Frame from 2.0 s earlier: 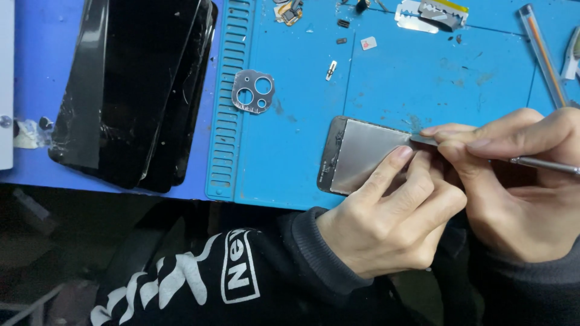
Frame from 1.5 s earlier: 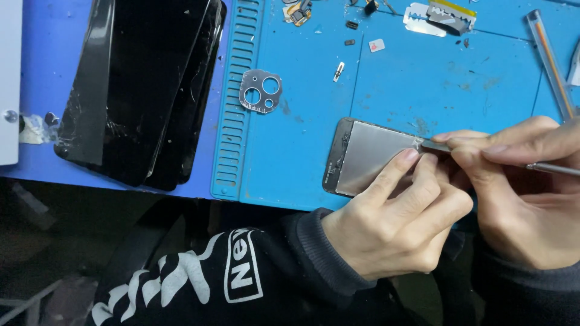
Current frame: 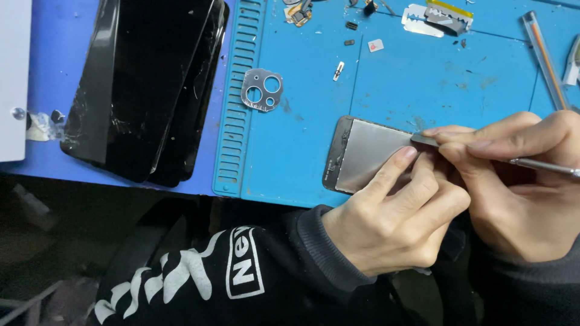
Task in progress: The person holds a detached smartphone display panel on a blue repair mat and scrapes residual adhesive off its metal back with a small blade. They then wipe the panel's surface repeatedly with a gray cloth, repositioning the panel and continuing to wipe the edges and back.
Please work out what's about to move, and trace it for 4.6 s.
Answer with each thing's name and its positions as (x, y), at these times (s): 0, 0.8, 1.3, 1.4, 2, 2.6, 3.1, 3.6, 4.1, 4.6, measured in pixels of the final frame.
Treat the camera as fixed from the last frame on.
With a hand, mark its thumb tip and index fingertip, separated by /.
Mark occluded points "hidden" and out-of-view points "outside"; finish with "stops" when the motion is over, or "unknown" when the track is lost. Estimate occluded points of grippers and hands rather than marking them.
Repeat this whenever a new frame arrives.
metal craft knife: (514, 160) (515, 158) (513, 158) (511, 158) (517, 161) (514, 160) (505, 163) (505, 166) (514, 163) (500, 167)
right hand: (454, 145)/(493, 152) (454, 136)/(494, 148) (450, 139)/(492, 148) (450, 139)/(494, 148) (457, 139)/(500, 150) (451, 140)/(496, 152) (445, 146)/(483, 153) (440, 145)/(483, 157) (449, 144)/(493, 148) (440, 148)/(474, 158)

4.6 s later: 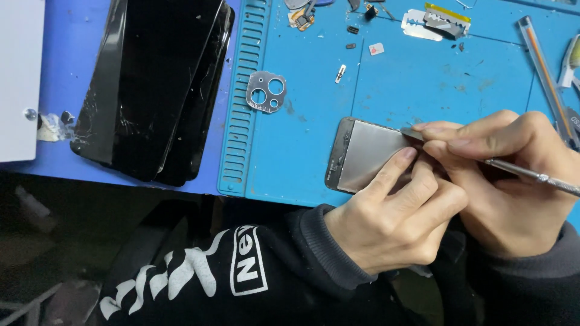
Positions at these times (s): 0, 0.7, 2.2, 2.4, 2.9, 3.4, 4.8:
metal craft knife: (498, 163) (571, 159) (511, 160) (509, 159) (509, 154) (511, 156) (514, 156)
left hand: (438, 207)/(431, 181) (429, 226)/(443, 182) (386, 194)/(395, 156) (385, 196)/(394, 156) (389, 198)/(399, 157) stops
right hand: (440, 146)/(473, 155) (500, 119)/(502, 129) (448, 140)/(466, 149) (451, 140)/(462, 140) (450, 132)/(467, 131) (451, 138)/(465, 142) (452, 142)/(466, 151)

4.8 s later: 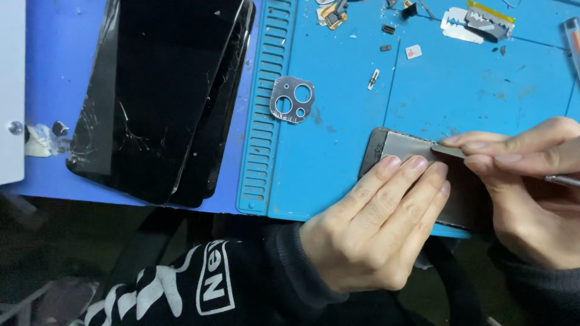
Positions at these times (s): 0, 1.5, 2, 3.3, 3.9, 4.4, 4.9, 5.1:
metal craft knife: (548, 178) (544, 179) (543, 180) (535, 176) (528, 177) (527, 178) (524, 174) (525, 173)
right hand: (480, 158)/(496, 169) (477, 157)/(494, 165) (473, 158)/(488, 169) (472, 154)/(486, 165) (464, 150)/(492, 151) (466, 158)/(495, 162) (461, 151)/(492, 150) (459, 148)/(478, 149)

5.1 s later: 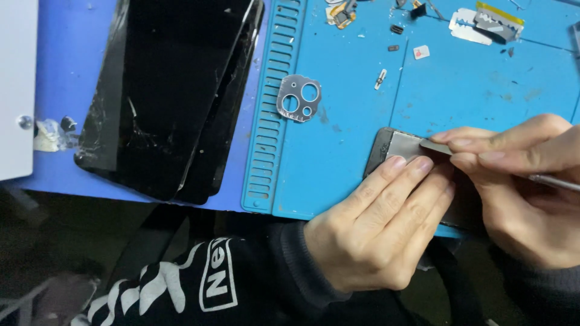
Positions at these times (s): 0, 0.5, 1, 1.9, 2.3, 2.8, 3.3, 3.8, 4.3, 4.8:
metal craft knife: (534, 177) (534, 177) (531, 177) (536, 179) (553, 180) (528, 177) (526, 182) stops
right hand: (467, 150)/(487, 152) (472, 154)/(492, 153) (468, 157)/(491, 157) (471, 157)/(495, 161) (480, 147)/(484, 159) (464, 152)/(481, 156) (468, 160)/(488, 158) (467, 157)/(488, 149) (462, 150)/(483, 157) (460, 157)/(467, 166)

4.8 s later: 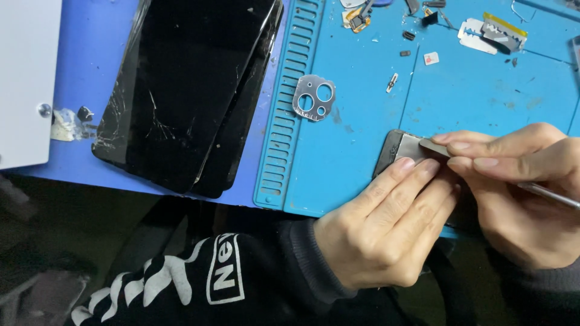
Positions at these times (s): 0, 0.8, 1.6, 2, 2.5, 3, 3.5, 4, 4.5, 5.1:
metal craft knife: (527, 186) (525, 185) (530, 186) (516, 183) (526, 187) (515, 185) (516, 188) (558, 184) (526, 157) (530, 160)
left hand: (436, 223)/(445, 179) (439, 220)/(445, 178) (438, 220)/(444, 178) (439, 218)/(445, 176) (437, 223)/(444, 181) (437, 221)/(443, 179) (437, 223)/(446, 180) (439, 223)/(447, 180) (434, 225)/(442, 184) (430, 213)/(436, 169)
right hand: (466, 161)/(474, 169) (467, 163)/(485, 170) (468, 158)/(499, 158) (460, 156)/(482, 163) (467, 161)/(497, 159) (455, 155)/(481, 167) (458, 161)/(483, 171) (492, 152)/(495, 162) (469, 137)/(495, 138) (467, 142)/(480, 154)

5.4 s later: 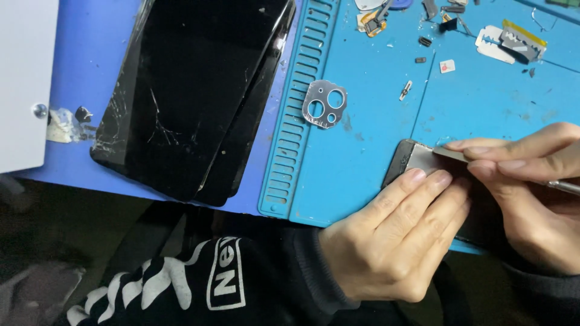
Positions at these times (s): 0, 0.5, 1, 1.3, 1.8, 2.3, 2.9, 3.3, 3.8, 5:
metal craft knife: (553, 184) (543, 187) (543, 184) (540, 183) (540, 184) (537, 183) (532, 182) stops
right hand: (489, 159)/(501, 170) (475, 165)/(491, 175) (477, 162)/(496, 160) (476, 164)/(491, 169) (472, 160)/(493, 166) (473, 165)/(497, 159) (464, 157)/(491, 155) (462, 158)/(484, 168) (462, 156)/(486, 164) (461, 161)/(490, 167)

